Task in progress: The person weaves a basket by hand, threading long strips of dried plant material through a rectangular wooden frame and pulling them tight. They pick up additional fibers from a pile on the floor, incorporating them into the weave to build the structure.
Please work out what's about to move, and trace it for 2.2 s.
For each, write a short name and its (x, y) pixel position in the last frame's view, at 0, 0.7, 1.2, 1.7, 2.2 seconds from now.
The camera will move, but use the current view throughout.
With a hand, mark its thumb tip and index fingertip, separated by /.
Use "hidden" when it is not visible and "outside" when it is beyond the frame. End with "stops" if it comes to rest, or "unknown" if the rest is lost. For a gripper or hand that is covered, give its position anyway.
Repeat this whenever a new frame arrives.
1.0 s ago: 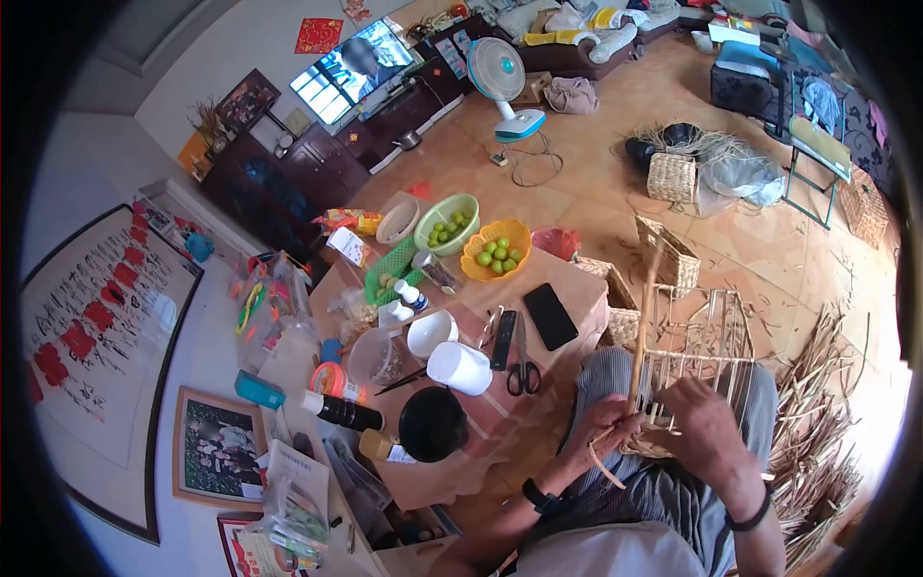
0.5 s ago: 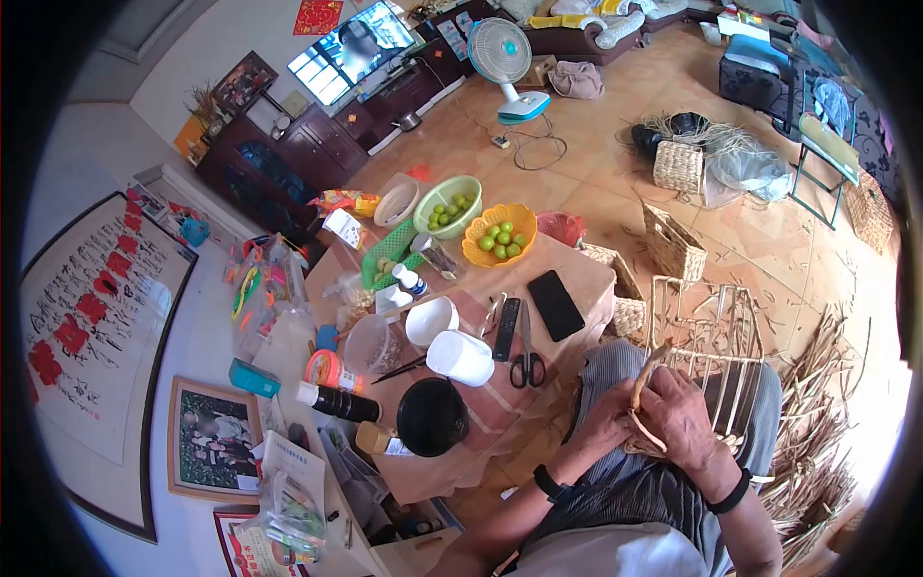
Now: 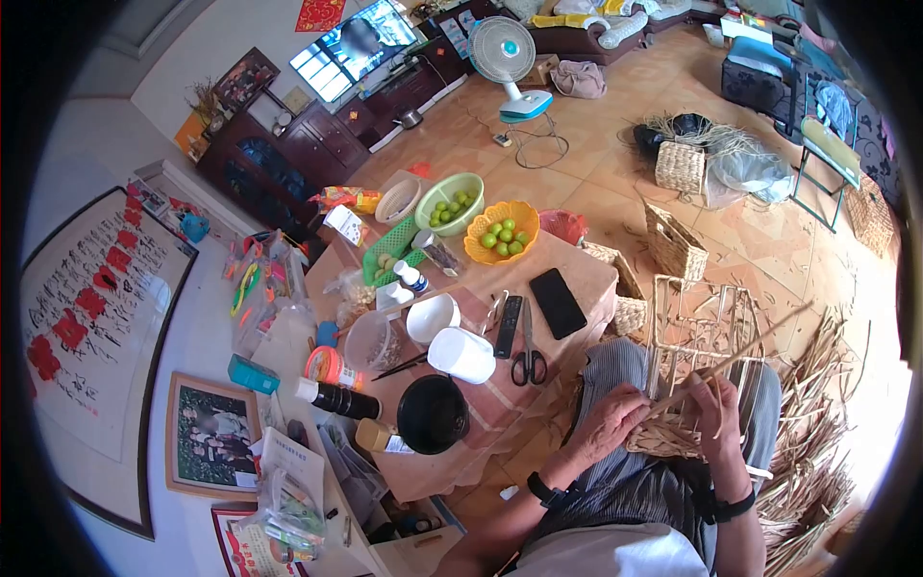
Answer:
long dried plant strip: (707, 374) (666, 367) (644, 356) (651, 378) (663, 398)
right hand: (694, 376)/(687, 392) (666, 379)/(674, 373) (664, 396)/(670, 366) (688, 408)/(697, 399) (675, 442)/(686, 433)

